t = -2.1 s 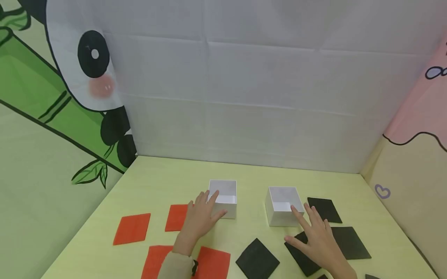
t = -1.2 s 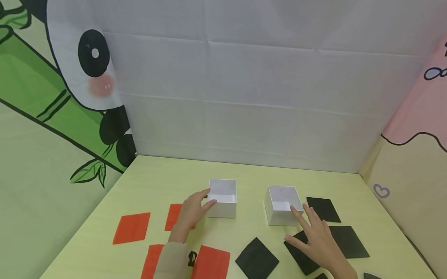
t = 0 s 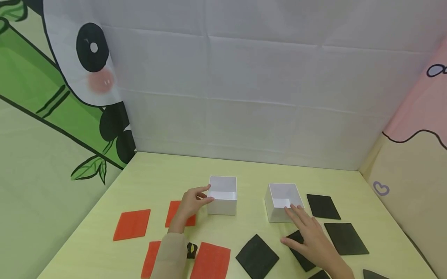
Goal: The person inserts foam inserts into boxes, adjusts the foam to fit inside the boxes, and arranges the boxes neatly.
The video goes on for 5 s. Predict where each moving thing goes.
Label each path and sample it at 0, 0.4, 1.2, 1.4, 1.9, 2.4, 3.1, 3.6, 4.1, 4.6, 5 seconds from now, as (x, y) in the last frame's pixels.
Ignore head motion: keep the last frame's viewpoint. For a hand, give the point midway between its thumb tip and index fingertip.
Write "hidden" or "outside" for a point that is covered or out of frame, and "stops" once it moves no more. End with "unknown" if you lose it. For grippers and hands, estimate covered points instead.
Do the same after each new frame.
black foam square: (258, 257) (258, 257) (258, 257) (258, 257) (258, 257) (258, 257) (259, 256) (260, 254) (264, 252) (261, 235) (257, 225)
right hand: (275, 223) (269, 229) (254, 250) (252, 252) (250, 250) (249, 251) (250, 253) (254, 249) (258, 238) (261, 222) (259, 215)

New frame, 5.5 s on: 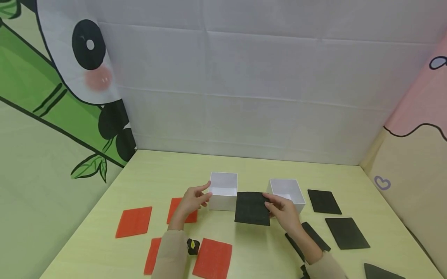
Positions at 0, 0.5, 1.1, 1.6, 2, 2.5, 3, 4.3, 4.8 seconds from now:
black foam square: (252, 208) (246, 196) (238, 183) (231, 179) (226, 181) (223, 183) (223, 187) stops
right hand: (258, 199) (252, 188) (243, 175) (235, 172) (230, 173) (227, 176) (226, 180) (229, 183) (232, 187)

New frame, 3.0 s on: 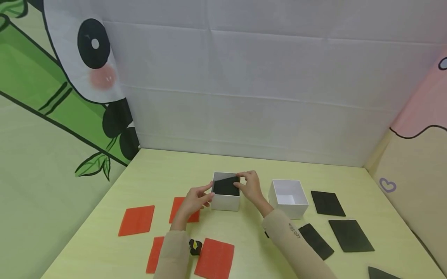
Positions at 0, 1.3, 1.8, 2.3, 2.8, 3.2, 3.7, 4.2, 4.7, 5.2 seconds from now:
right hand: (229, 180) (232, 183) (234, 187) (241, 191) (250, 197) (255, 203) (264, 212) (274, 219) (285, 228) (291, 236)

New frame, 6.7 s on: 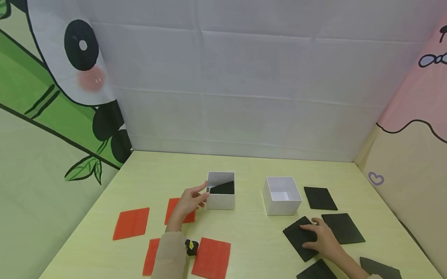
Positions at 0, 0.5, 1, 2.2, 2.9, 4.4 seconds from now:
black foam square: (302, 239) (306, 241) (309, 236) (284, 235) (263, 222) (234, 189)
right hand: (295, 237) (300, 235) (303, 228) (287, 226) (265, 214) (239, 186)

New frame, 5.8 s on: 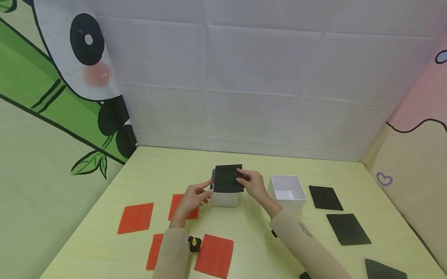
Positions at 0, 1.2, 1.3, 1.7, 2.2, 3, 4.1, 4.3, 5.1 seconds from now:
right hand: (231, 174) (227, 176) (226, 176) (225, 178) (225, 183) (218, 176) (209, 190) stops

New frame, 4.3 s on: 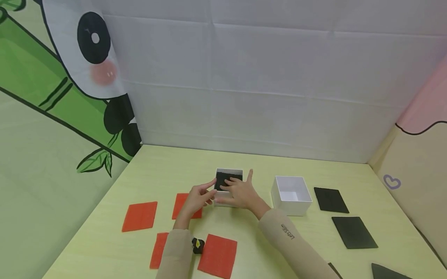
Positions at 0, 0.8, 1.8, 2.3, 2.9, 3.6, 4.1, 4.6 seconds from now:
right hand: (212, 192) (214, 190) (221, 193) (226, 199) (236, 207) (249, 220) (264, 232) (278, 243)

